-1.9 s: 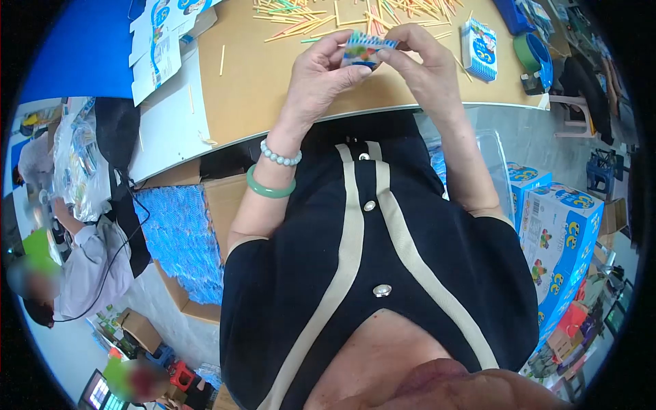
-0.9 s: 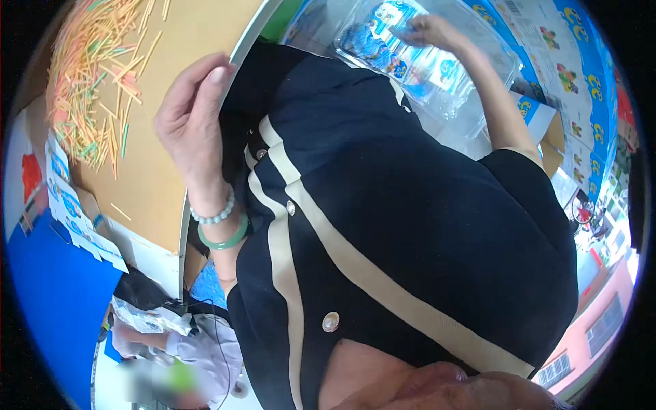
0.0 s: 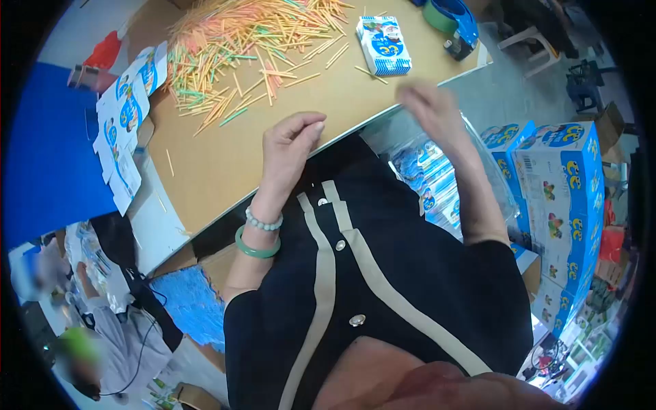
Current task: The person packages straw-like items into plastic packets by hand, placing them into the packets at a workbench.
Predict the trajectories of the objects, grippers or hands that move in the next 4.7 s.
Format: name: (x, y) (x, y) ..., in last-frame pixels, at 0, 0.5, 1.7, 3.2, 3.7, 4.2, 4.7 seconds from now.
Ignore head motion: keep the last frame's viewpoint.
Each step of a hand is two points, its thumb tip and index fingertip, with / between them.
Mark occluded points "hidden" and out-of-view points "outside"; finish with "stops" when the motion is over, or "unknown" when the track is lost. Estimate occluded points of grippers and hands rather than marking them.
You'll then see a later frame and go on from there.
blue and white plastic packet: (385, 43) (403, 31) (201, 130) (271, 146) (294, 144) (299, 155) (276, 172)
bunch of orange straws: hidden hidden hidden (316, 44) (335, 66) (301, 79) (271, 85)
left hand: (322, 127)/(325, 123) (284, 133)/(288, 125) (187, 130)/(188, 118) (258, 136)/(265, 134) (290, 146)/(289, 142) (282, 165)/(272, 168) (263, 168)/(259, 163)
right hand: (403, 100)/(401, 91) (409, 34)/(418, 37) (239, 98)/(249, 79) (302, 61)/(295, 55) (338, 73)/(344, 64) (302, 92)/(309, 86) (281, 84)/(280, 76)

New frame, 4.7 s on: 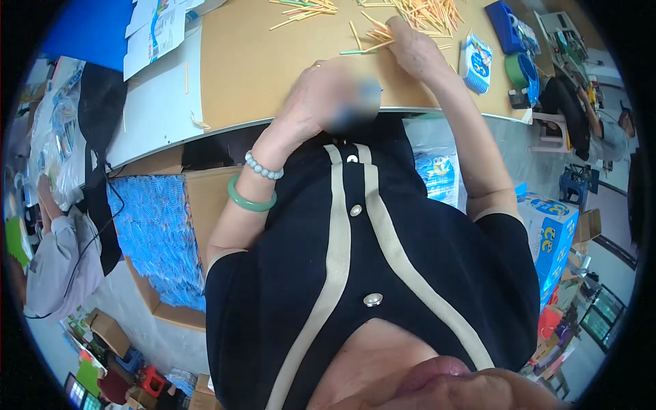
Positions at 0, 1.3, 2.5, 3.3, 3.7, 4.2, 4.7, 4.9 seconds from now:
blue and white plastic packet: (359, 106) (359, 81) (382, 21) (404, 57) (387, 52) (391, 57) (402, 75) (413, 83)
bunch of orange straws: (381, 33) (393, 10) (426, 36) (396, 30) (404, 42) (414, 58) (415, 52) (415, 50)
left hand: (357, 94)/(350, 88) (350, 81)/(345, 74) (379, 4)/outside (389, 47)/(394, 39) (371, 51)/(378, 44) (377, 49)/(382, 39) (382, 70)/(388, 66) (393, 76)/(401, 73)
right hand: (392, 38)/(393, 32) (394, 20)/(394, 16) (414, 34)/(418, 35) (386, 45)/(389, 34) (390, 39)/(392, 26) (405, 43)/(401, 37) (398, 53)/(398, 46) (410, 53)/(413, 44)

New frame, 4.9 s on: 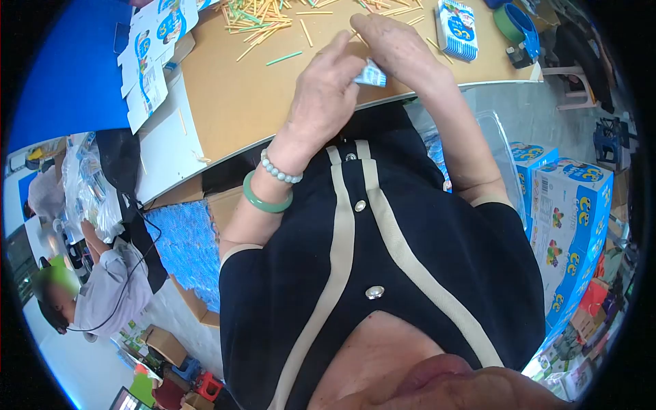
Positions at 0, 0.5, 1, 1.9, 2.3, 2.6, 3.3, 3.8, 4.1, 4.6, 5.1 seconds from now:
blue and white plastic packet: (371, 75) (364, 59) (320, 63) (362, 82) (377, 84) (383, 92) (386, 97) (382, 88) (379, 88) (374, 86) (373, 83)
bunch of orange straws: (368, 38) (363, 32) (365, 33) (370, 36) (399, 36) (399, 45) (405, 56) (413, 65) (407, 60) (395, 58) (390, 54)
left hand: (348, 74)/(355, 68) (355, 66)/(355, 62) (319, 59)/(326, 55) (367, 73)/(364, 79) (375, 80)/(373, 88) (386, 89)/(384, 94) (388, 92)/(389, 92) (385, 82)/(387, 82) (382, 82)/(382, 81) (376, 78)/(379, 77) (374, 76)/(376, 74)
right hand: (369, 41)/(367, 31) (354, 46)/(347, 30) (350, 47)/(347, 34) (380, 8)/(366, 10) (430, 5)/(417, 11) (419, 19)/(413, 23) (422, 44)/(421, 39) (435, 49)/(432, 47) (427, 35)/(419, 39) (410, 40)/(403, 41) (406, 32)/(397, 36)

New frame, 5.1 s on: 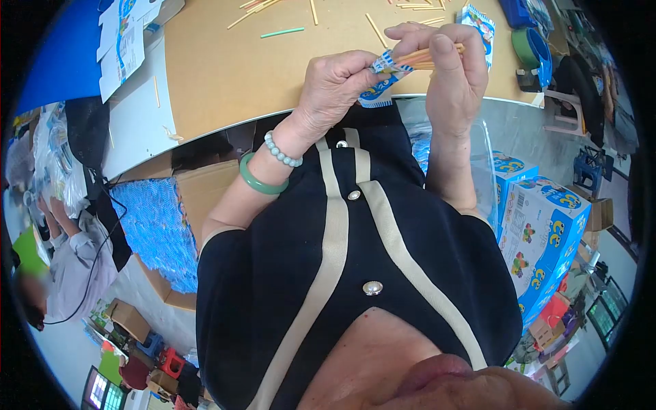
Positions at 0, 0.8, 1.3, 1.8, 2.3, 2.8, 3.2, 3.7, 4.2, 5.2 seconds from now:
blue and white plastic packet: (383, 80) (384, 81) (371, 51) (344, 39) (327, 62) (328, 64) (333, 70) (336, 69) (336, 70) (330, 75)
bunch of orange straws: (419, 58) (416, 54) (381, 25) (348, 4) (326, 31) hidden hidden hidden hidden hidden
few yellow-orange straws: hidden hidden hidden hidden hidden (328, 27) (337, 35) (360, 52) (362, 50) hidden
left hand: (387, 74)/(388, 71) (389, 79)/(386, 75) (392, 39)/(391, 31) (356, 24)/(356, 16) (344, 48)/(347, 37) (338, 47)/(343, 40) (343, 70)/(350, 50) (343, 74)/(345, 55) stops
right hand: (446, 41)/(431, 40) (439, 31)/(421, 37) outside outside (337, 29)/(340, 26) (356, 13)/(357, 9) (348, 21)/(346, 20) (388, 54)/(390, 50) (385, 44)/(385, 40) (326, 54)/(333, 54)

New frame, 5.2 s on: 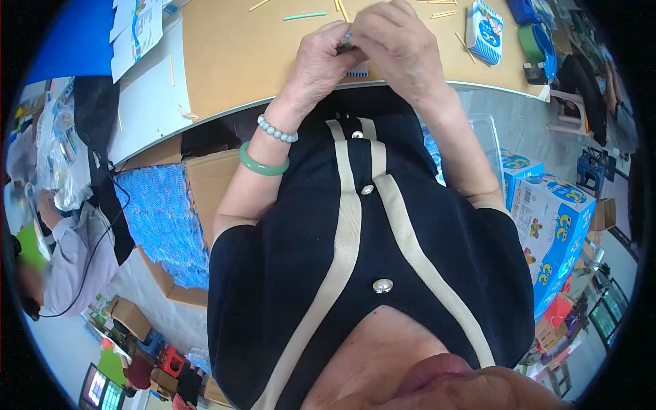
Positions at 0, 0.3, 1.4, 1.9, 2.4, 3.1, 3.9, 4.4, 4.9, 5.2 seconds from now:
blue and white plastic packet: (354, 56) (338, 26) (369, 41) (367, 51) (388, 33) (478, 87) (496, 153) (428, 176) hidden hidden
single yellow-orange straw: hidden hidden (400, 27) (369, 35) hidden hidden hidden hidden hidden hidden
left hand: (365, 55)/(367, 37) (353, 36)/(357, 18) (372, 43)/(373, 30) (371, 48)/(373, 33) (395, 32)/(398, 19) (475, 76)/(479, 68) (490, 152)/(494, 146) (445, 118)/(445, 113) (419, 95)/(422, 90) (344, 37)/(344, 31)
right hand: (359, 28)/(365, 30) (416, 15)/(416, 17) (414, 18)/(411, 14) (380, 42)/(381, 34) (408, 32)/(407, 17) (491, 98)/(492, 100) (501, 159)/(499, 152) (431, 176)/(432, 174) (449, 162)/(449, 156) (427, 38)/(427, 25)

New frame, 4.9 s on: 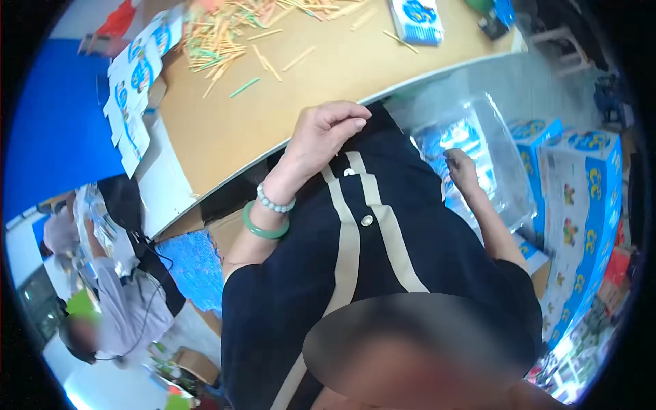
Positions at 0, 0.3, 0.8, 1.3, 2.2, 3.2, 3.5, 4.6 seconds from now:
bunch of green and orange straws: hidden hidden (198, 50) (194, 51) (242, 30) (295, 56) (306, 35) (258, 77)
single green straw: (244, 87) (244, 87) (244, 87) (244, 87) (244, 87) (244, 87) (259, 78) (251, 83)
single yellow straw: hidden hidden hidden hidden hidden (218, 106) (225, 106) (252, 103)
left hand: (355, 121)/(358, 114) (269, 99)/(269, 92) (222, 128)/(226, 124) (217, 126)/(222, 121) (174, 74)/(181, 56) (212, 111)/(211, 106) (244, 91)/(239, 89) (248, 111)/(240, 110)
right hand: (448, 159)/(447, 153) (336, 62)/(330, 49) (209, 60)/(209, 42) (207, 57)/(212, 49) (241, 53)/(243, 52) (296, 58)/(297, 49) (301, 49)/(304, 41) (261, 83)/(266, 74)

